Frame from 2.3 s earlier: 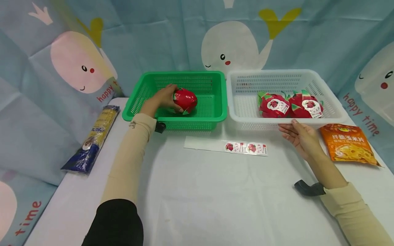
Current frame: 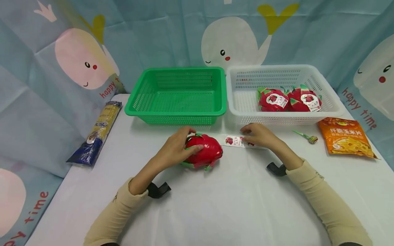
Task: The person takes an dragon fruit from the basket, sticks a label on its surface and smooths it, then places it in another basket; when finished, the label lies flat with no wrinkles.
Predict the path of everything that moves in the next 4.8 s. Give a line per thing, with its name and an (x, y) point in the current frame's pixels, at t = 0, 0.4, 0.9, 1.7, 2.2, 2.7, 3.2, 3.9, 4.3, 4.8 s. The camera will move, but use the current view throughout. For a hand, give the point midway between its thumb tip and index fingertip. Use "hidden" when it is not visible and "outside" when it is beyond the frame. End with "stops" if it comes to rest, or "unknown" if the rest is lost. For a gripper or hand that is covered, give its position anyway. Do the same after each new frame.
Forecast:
white label backing strip: (222, 140) (222, 140) (220, 130) (220, 127) (219, 128) (218, 127) (213, 125) (206, 129) (198, 129) (192, 132)
dragon fruit label sticker: (233, 141) (234, 142) (232, 132) (234, 130) (233, 131) (232, 130) (233, 125) (238, 126) (235, 130) (232, 132)
left hand: (195, 142) (202, 133) (215, 125) (216, 120) (216, 119) (216, 119) (210, 119) (198, 123) (190, 126) (187, 126)
right hand: (240, 136) (239, 138) (238, 129) (228, 128) (226, 126) (227, 126) (232, 121) (236, 116) (233, 119) (228, 122)

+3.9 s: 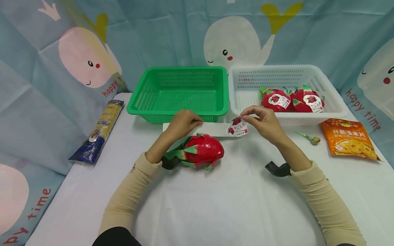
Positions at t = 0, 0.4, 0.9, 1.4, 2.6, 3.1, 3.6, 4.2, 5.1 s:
white label backing strip: (207, 129) (200, 128) (190, 132) stops
dragon fruit label sticker: (239, 126) (236, 130) (233, 132) (226, 134) (212, 147) stops
left hand: (199, 123) (192, 125) (189, 125) (217, 127) (197, 151) (199, 147) (205, 150) stops
right hand: (238, 116) (235, 119) (230, 122) (220, 127) (212, 138) (212, 139) (215, 139) stops

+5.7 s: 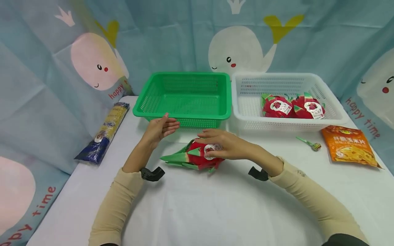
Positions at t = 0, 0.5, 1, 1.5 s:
red dragon fruit with green tips: (203, 154) (204, 155) (226, 146) hidden
dragon fruit label sticker: (211, 150) (210, 152) (232, 139) hidden
right hand: (198, 150) (189, 154) (212, 136) unknown

